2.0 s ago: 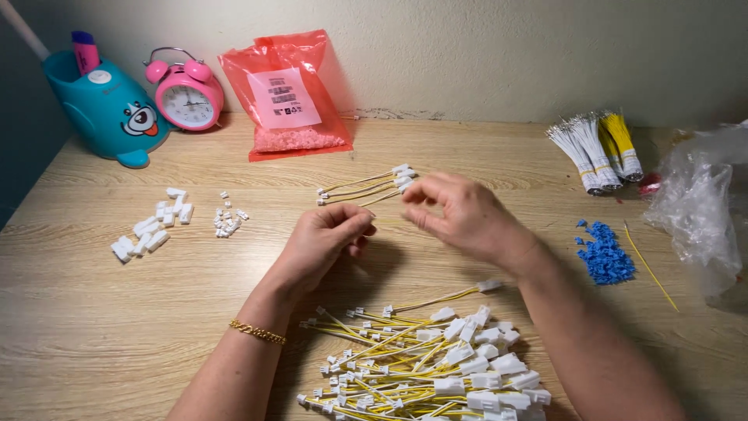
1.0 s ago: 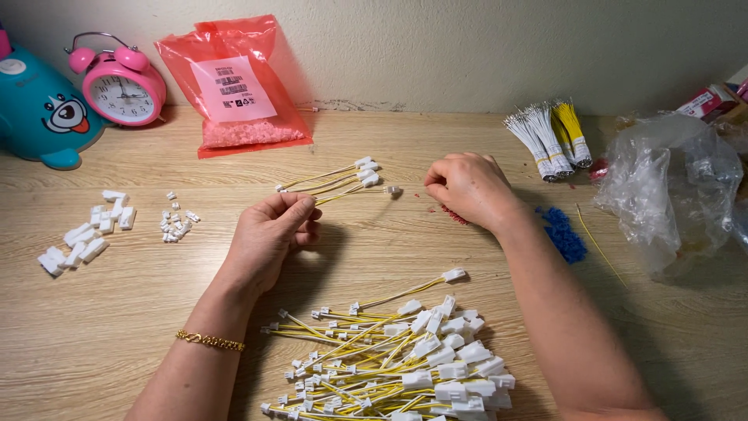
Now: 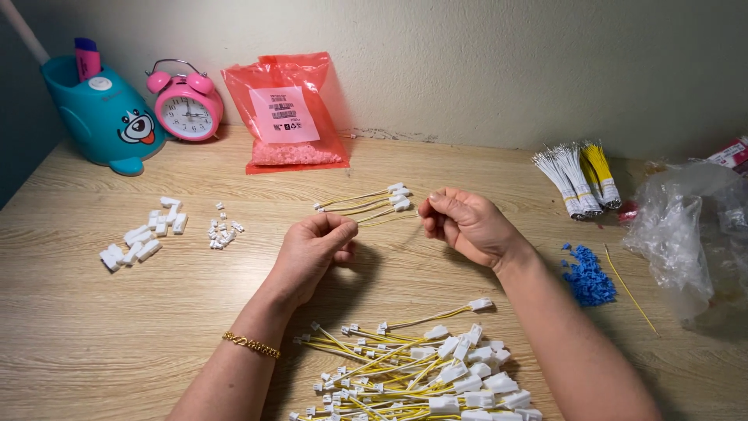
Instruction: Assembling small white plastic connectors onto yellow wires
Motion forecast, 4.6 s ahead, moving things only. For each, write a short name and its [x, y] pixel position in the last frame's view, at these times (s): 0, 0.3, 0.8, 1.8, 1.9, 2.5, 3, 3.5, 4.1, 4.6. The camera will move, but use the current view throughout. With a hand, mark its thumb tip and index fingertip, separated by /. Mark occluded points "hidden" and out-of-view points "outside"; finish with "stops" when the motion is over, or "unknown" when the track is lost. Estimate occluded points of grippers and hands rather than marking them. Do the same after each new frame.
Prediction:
yellow wire pair with white connectors: [385, 220] [387, 224] [382, 241] [384, 252] [387, 254] [354, 227] [363, 238] [364, 242] stops
left hand: [356, 224]/[355, 227] [362, 228]/[357, 229] [384, 231]/[384, 224] [373, 233]/[373, 237] [374, 235]/[373, 239] [347, 218]/[347, 216] [356, 229]/[356, 224] [358, 237]/[355, 229] [361, 237]/[352, 224] [359, 240]/[348, 226]
right hand: [431, 196]/[427, 207] [426, 202]/[429, 209] [386, 216]/[385, 228] [374, 234]/[370, 228] [372, 237]/[369, 231] [366, 227]/[363, 224] [372, 239]/[370, 234] [368, 244]/[365, 237] [369, 244]/[367, 238] [364, 249]/[360, 240]

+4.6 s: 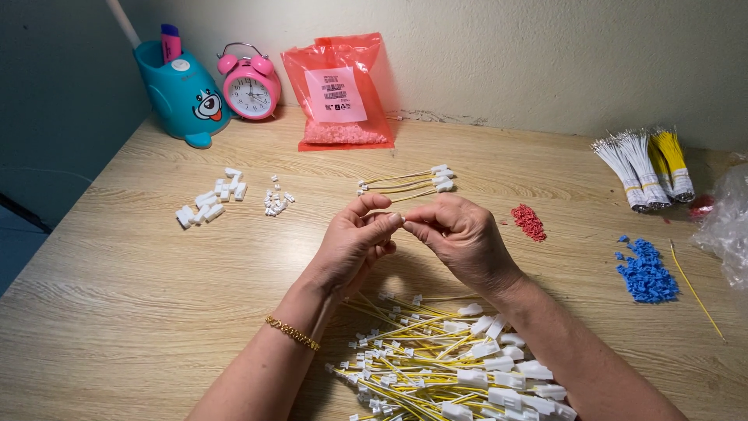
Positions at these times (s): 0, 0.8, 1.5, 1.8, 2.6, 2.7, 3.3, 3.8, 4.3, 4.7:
yellow wire pair with white connectors: [401, 222] [403, 223] [403, 224] [379, 212] [407, 203] stops
yellow wire pair with white connectors: [456, 298] [456, 298] [456, 298] [456, 298] [423, 241] [425, 236] [433, 225] [433, 222] [432, 223] [433, 231]
left hand: [399, 214]/[389, 201] [398, 218]/[394, 198] [405, 221]/[395, 188] [380, 208]/[367, 185] [404, 227]/[410, 216] [410, 236]/[413, 223] [397, 222]/[397, 225] stops
right hand: [403, 221]/[400, 212] [408, 227]/[403, 223] [410, 227]/[408, 220] [416, 235]/[416, 217] [430, 246]/[437, 250] [430, 240]/[437, 243] [488, 192]/[483, 188] [505, 222]/[509, 223] [494, 204]/[498, 205] [446, 207]/[447, 197]

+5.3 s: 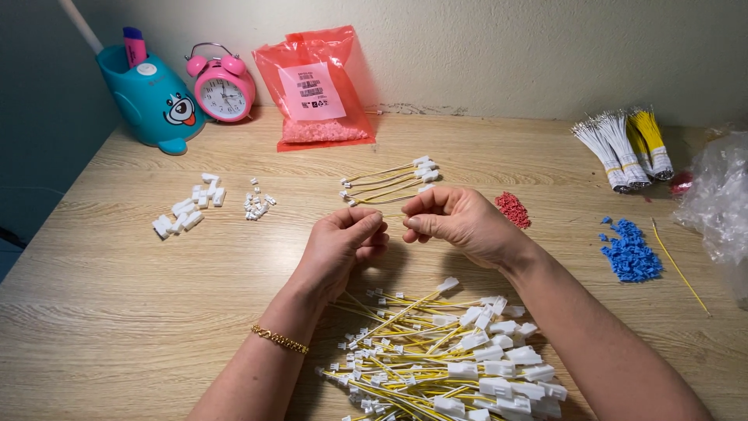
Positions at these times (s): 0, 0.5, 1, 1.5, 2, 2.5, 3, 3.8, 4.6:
yellow wire pair with white connectors: [396, 216] [392, 215] [395, 224] [392, 222] [393, 221] [393, 219] [407, 198] stops
yellow wire pair with white connectors: [402, 311] [402, 311] [402, 311] [402, 311] [402, 311] [402, 311] [397, 316] [421, 216] [415, 214]
left hand: [383, 214]/[381, 216] [383, 212]/[382, 215] [390, 219]/[393, 221] [388, 219]/[394, 222] [390, 219]/[394, 223] [392, 215]/[394, 217] [366, 204]/[355, 188] [364, 200]/[375, 203] [375, 213]/[376, 216]
right hand: [405, 224]/[402, 211] [396, 219]/[397, 209] [392, 223]/[391, 214] [394, 224]/[392, 220] [402, 226]/[398, 219] [399, 224]/[397, 218] [415, 310]/[424, 299] [447, 221]/[455, 226] [505, 196]/[500, 203]

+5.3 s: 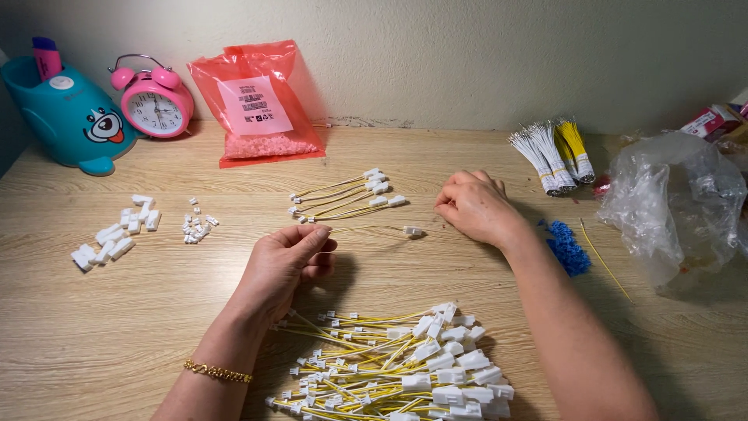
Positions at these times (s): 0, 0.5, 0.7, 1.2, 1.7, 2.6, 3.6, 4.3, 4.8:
yellow wire pair with white connectors: [366, 227] [367, 228] [366, 229] [367, 228] [367, 227] [343, 229] [336, 231] [331, 231] [330, 236]
right hand: [441, 208]/[442, 214] [446, 225]/[447, 226] [439, 227]/[444, 227] [443, 201]/[446, 206] [443, 227]/[451, 229] [353, 210]/[356, 207] [338, 217]/[337, 217] [329, 231]/[325, 223] [326, 234]/[322, 229]

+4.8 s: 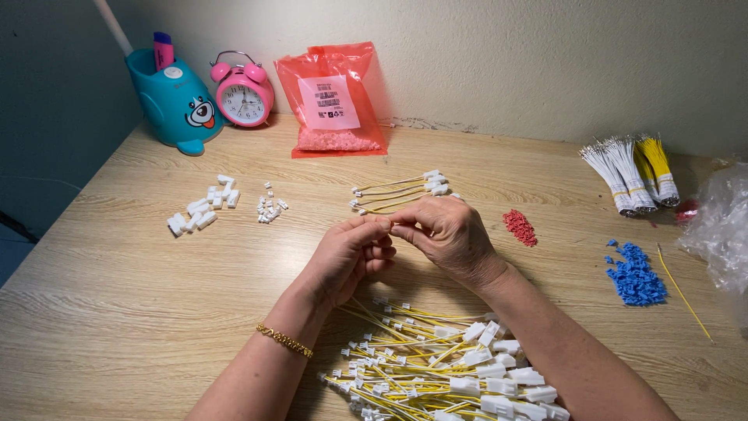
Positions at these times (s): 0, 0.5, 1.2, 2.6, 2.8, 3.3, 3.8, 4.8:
left hand: [389, 225]/[390, 227] [387, 231]/[389, 230] [390, 229]/[392, 230] [380, 213]/[388, 214] [384, 220]/[389, 218] stops

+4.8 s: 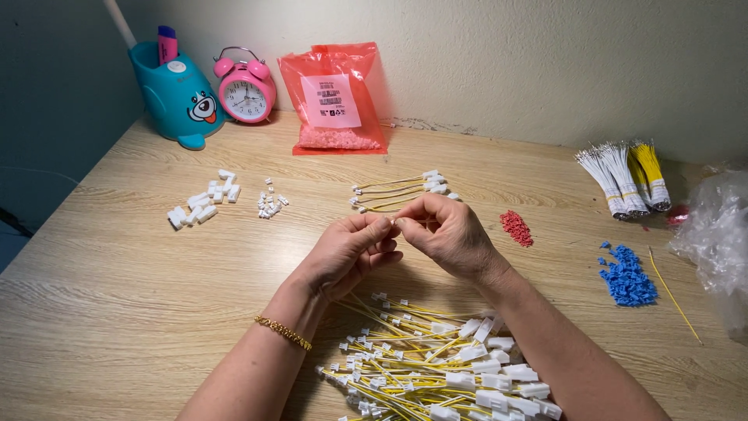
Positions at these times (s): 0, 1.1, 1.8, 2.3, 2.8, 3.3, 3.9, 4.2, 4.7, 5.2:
yellow wire pair with white connectors: [393, 222] [407, 224] stops
yellow wire pair with white connectors: hidden [409, 308] [416, 236] [413, 229] [407, 225] [425, 231] [421, 226] stops
left hand: [389, 219]/[392, 227] [366, 207]/[362, 192] [389, 216]/[401, 225] [397, 230]/[401, 228] [389, 218]/[395, 229] [384, 219]/[385, 226] stops
right hand: [401, 227]/[397, 220] [404, 320]/[429, 315] [426, 246]/[421, 245] [423, 234]/[420, 238] [418, 229]/[415, 229] [497, 187]/[492, 185] [504, 211]/[503, 216] [504, 200]/[502, 208] [499, 205]/[500, 211] [476, 191]/[483, 187]

